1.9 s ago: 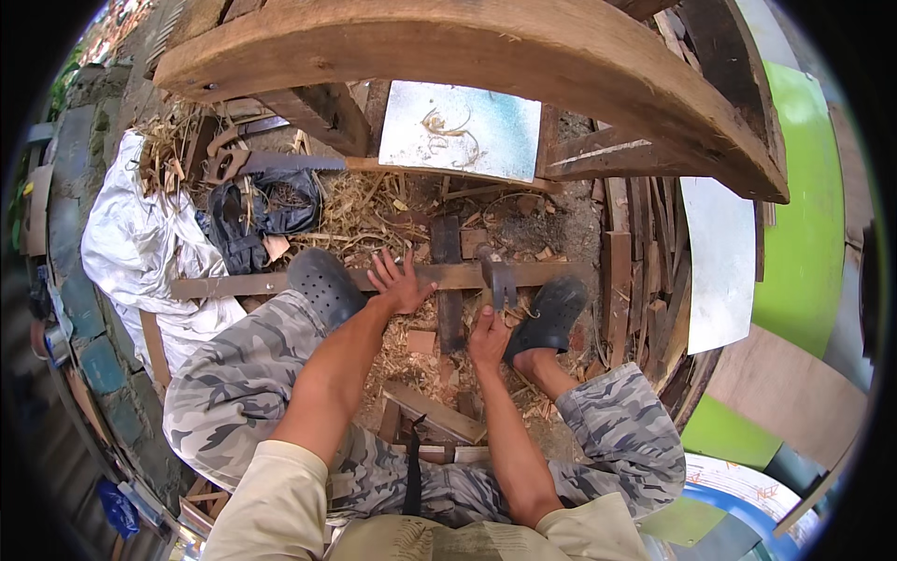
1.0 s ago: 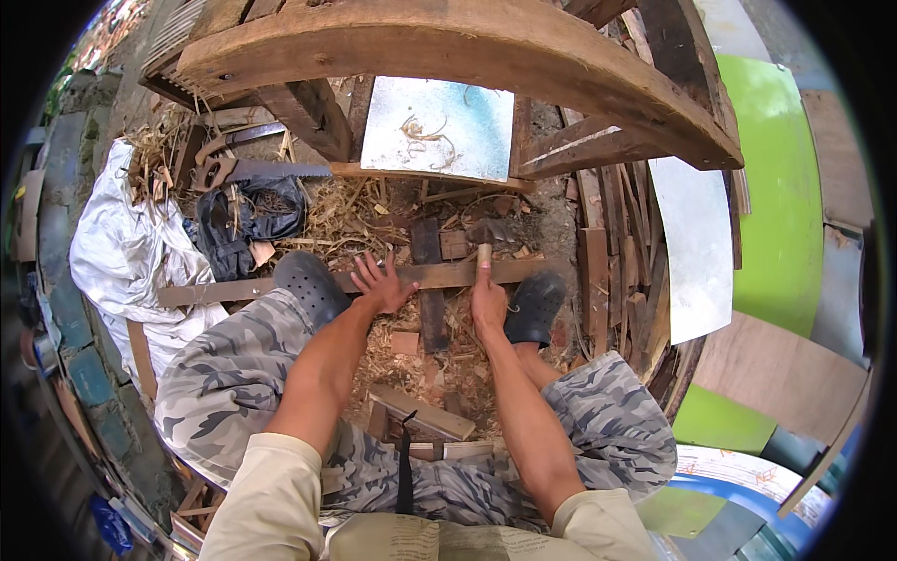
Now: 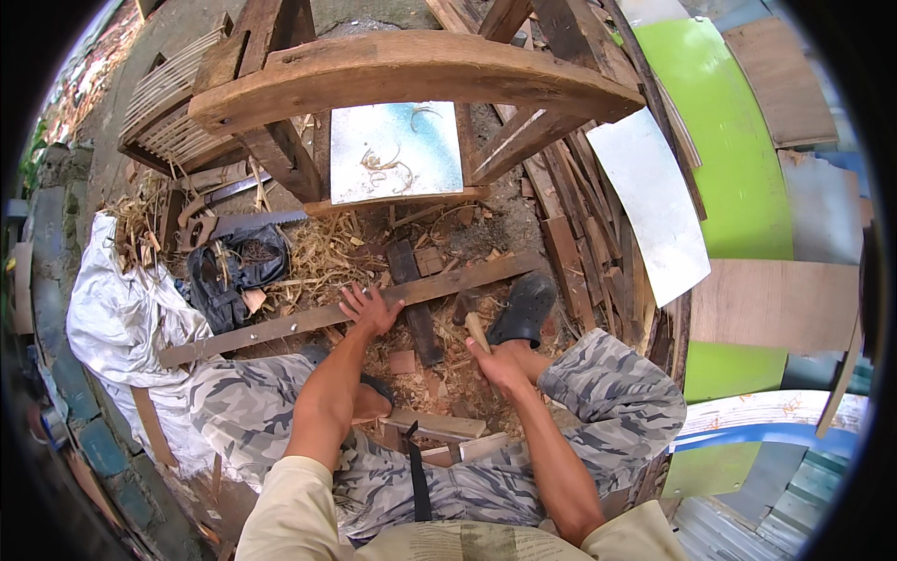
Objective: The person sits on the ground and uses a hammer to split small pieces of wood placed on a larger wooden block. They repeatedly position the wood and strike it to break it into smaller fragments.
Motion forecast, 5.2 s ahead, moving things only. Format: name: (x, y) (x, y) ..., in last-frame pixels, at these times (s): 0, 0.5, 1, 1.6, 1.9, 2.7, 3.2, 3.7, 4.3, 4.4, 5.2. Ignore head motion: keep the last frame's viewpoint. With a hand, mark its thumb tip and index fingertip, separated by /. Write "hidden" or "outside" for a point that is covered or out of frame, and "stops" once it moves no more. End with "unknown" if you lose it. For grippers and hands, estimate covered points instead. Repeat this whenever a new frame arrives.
claw hammer with wooden handle: (475, 328) (538, 377) (541, 365) (497, 367) (503, 356) (466, 373) (419, 392) (388, 363) (384, 358) (383, 360) (426, 354)
long wooden plank with one silvery side: (357, 307) (358, 300) (357, 304) (347, 291) stops
short brown wooden block: hidden hidden hidden (589, 272) (589, 272) (589, 272) (588, 267) (597, 289) (435, 309) (424, 315) (419, 338)
left hand: (404, 301)/(370, 282) (382, 317)/(367, 297) (380, 323)/(371, 302) (438, 317)/(415, 315) (499, 318)/(502, 344) (473, 310)/(471, 340) (441, 340)/(427, 345) (364, 311)/(375, 324) (360, 313)/(369, 324) (361, 316)/(369, 327) (415, 315)/(398, 303)
right hand: (468, 340)/(478, 366) (542, 401)/(543, 419) (542, 383)/(536, 403) (493, 391)/(496, 405) (497, 380)/(496, 380) (600, 286)/(611, 265) (601, 283)/(607, 272) (645, 307)/(664, 265) (447, 340)/(474, 307) (439, 347)/(464, 311) (431, 326)/(415, 354)

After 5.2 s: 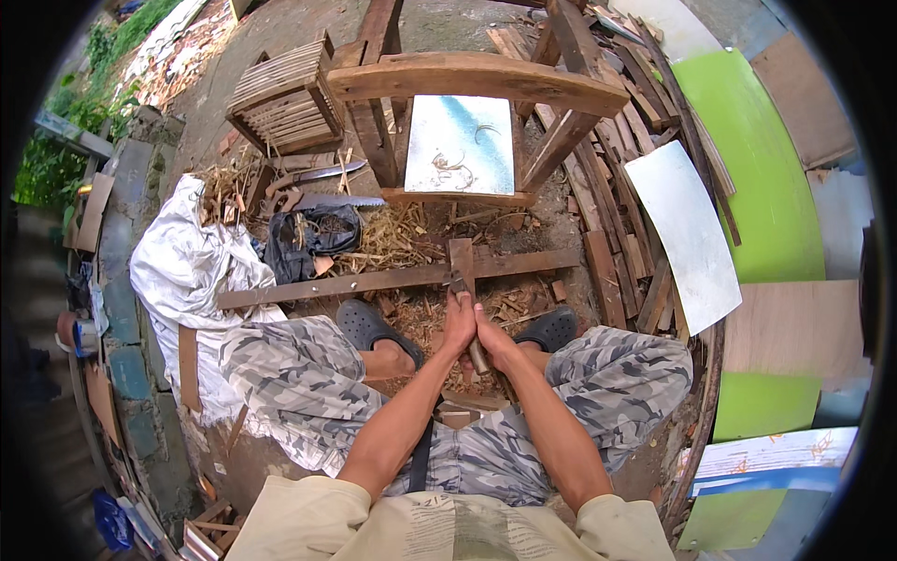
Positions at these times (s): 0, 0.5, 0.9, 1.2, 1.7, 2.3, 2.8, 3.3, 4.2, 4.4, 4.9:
claw hammer with wooden handle: (469, 334) (557, 311) (544, 307) (549, 308) (554, 304) (558, 312) (555, 311) (548, 305) (563, 327) (564, 326) (556, 321)
long wooden plank with one silvery side: (397, 278) (398, 284) (406, 292) stops
short brown wooden block: (462, 288) (462, 288) (462, 288) (462, 288) (462, 288) (462, 288) (462, 288) (462, 288) (467, 323) (466, 307) (472, 293)
left hand: (466, 294)/(452, 288) (454, 280)/(444, 264) (443, 294)/(434, 271) (435, 292)/(432, 273) (430, 296)/(432, 283) (424, 300)/(426, 291) (433, 311)/(430, 282) (429, 316)/(427, 281) (471, 332)/(448, 335) (459, 322)/(442, 324) (467, 297)/(450, 301)
right hand: (479, 305)/(460, 333) (559, 338)/(580, 337) (552, 334)/(570, 329) (556, 335)/(574, 329) (559, 330)/(576, 327) (562, 338)/(578, 334) (560, 337)/(577, 334) (556, 333)/(573, 327) (566, 350)/(580, 342) (567, 349)/(582, 346) (556, 340)/(574, 332)

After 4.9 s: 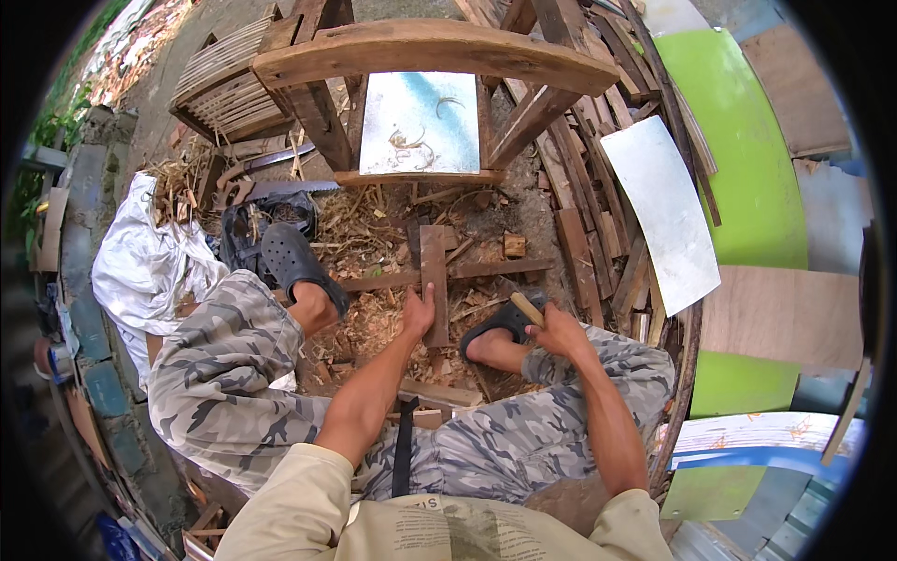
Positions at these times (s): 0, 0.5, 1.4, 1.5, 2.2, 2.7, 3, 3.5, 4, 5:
claw hammer with wooden handle: (526, 307) (473, 299) (467, 283) (468, 283) (459, 263) (454, 270) (453, 270) (467, 275) (459, 280) (381, 321)
left hand: (431, 283)/(413, 287) (432, 288)/(425, 292) (432, 310)/(419, 302) (433, 308)/(419, 301) (424, 285)/(414, 285) (440, 265)/(423, 270) (427, 255)/(417, 270) (426, 270)/(418, 279) (416, 268)/(409, 277) (405, 302)/(397, 290)
right hand: (527, 327)/(545, 317) (480, 311)/(495, 307) (482, 296)/(494, 299) (484, 293)/(496, 296) (464, 270)/(492, 264) (457, 275)/(488, 258) (466, 269)/(483, 271) (587, 225)/(550, 223) (544, 220)/(521, 195) (381, 271)/(380, 269)

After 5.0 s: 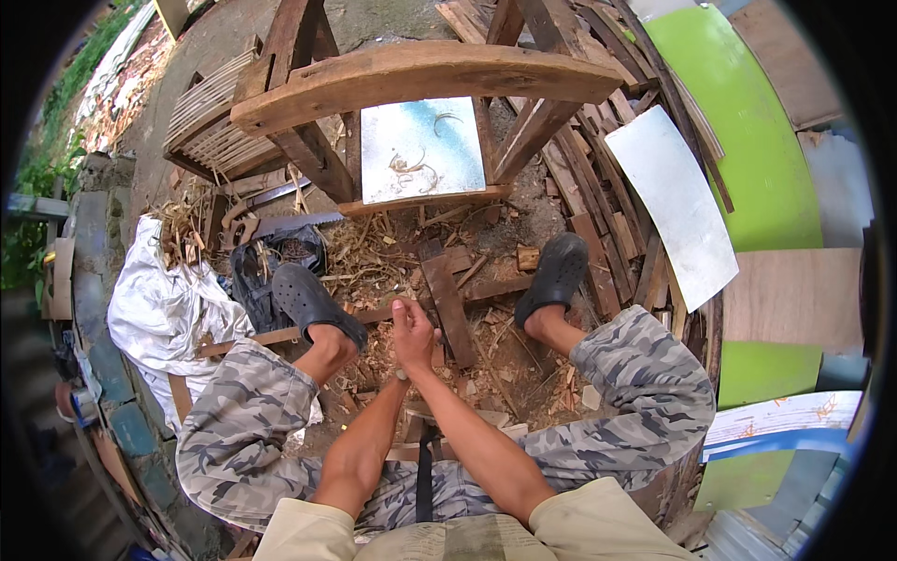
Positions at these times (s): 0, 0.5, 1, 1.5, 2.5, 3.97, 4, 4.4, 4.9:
claw hammer with wooden handle: (402, 351) (426, 370) (484, 385) (479, 393) (510, 388) (520, 374) (495, 365) (504, 343) (491, 351)
long wooden plank with one silvery side: (374, 314) (374, 314) (374, 314) (374, 314) (374, 314) (411, 308) (379, 314) (359, 296) (361, 326)
short brown wooden block: (448, 311) (448, 311) (448, 311) (448, 311) (448, 305) (478, 354) stops
left hand: (426, 329)/(417, 316) (427, 371)/(422, 354) (453, 352)/(424, 319) (464, 345)/(452, 355) (459, 310)/(407, 297) (405, 320)/(399, 303) (387, 322)/(379, 305) (349, 308)/(340, 288) (348, 343)/(337, 312)
right hand: (398, 303)/(397, 299) (421, 367)/(421, 375) (498, 404)/(495, 382) (490, 404)/(498, 403) (528, 430)/(516, 427) (504, 394)/(503, 389) (490, 386)/(492, 380) (512, 362)/(518, 355) (501, 372)/(502, 364)

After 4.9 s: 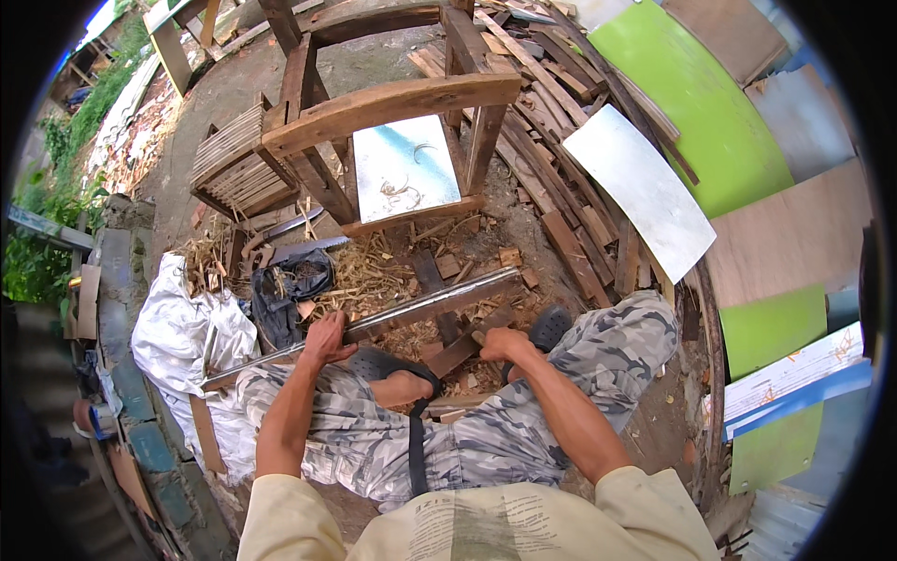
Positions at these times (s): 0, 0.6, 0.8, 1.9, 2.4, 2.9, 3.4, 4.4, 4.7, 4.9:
claw hammer with wooden handle: (481, 338) (487, 339) (493, 342) (494, 351) (504, 354) (480, 310) (492, 291) (479, 298) stops
left hand: (354, 345)/(343, 319) (367, 342)/(351, 316) (377, 334)/(365, 310) (415, 353)/(402, 334) (433, 332)/(421, 309) (426, 348)/(418, 322) (429, 353)/(418, 327) (502, 299)/(492, 289) stops
right hand: (491, 354)/(493, 351) (501, 361)/(506, 354) (513, 370)/(509, 359) (502, 350)/(504, 353) (510, 361)/(515, 355) (500, 293)/(502, 300) (510, 271)/(514, 277) (527, 231)/(515, 239) (505, 235)/(501, 235) (541, 225)/(532, 225)

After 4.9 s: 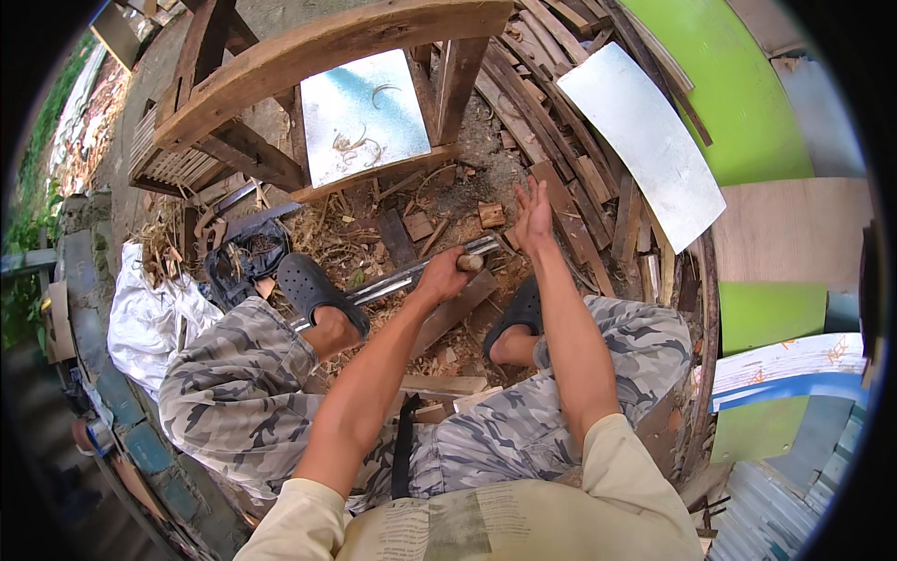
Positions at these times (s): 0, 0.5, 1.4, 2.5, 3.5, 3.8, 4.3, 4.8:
claw hammer with wooden handle: (457, 266) (378, 278) (466, 266) (458, 257) (464, 318) (481, 305) (476, 338) (486, 312)
left hand: (474, 275)/(466, 260) (394, 271)/(391, 283) (455, 245)/(433, 229) (395, 302)/(382, 275) (413, 268)/(383, 232) (425, 284)/(405, 262) (457, 305)/(460, 312) (426, 286)/(410, 270)
right hand: (526, 183)/(514, 180) (462, 213)/(460, 205) (446, 263)/(452, 265) (446, 240)/(452, 258) (481, 313)/(483, 335) (497, 286)/(503, 315) (492, 315)/(505, 344) (506, 263)/(506, 287)

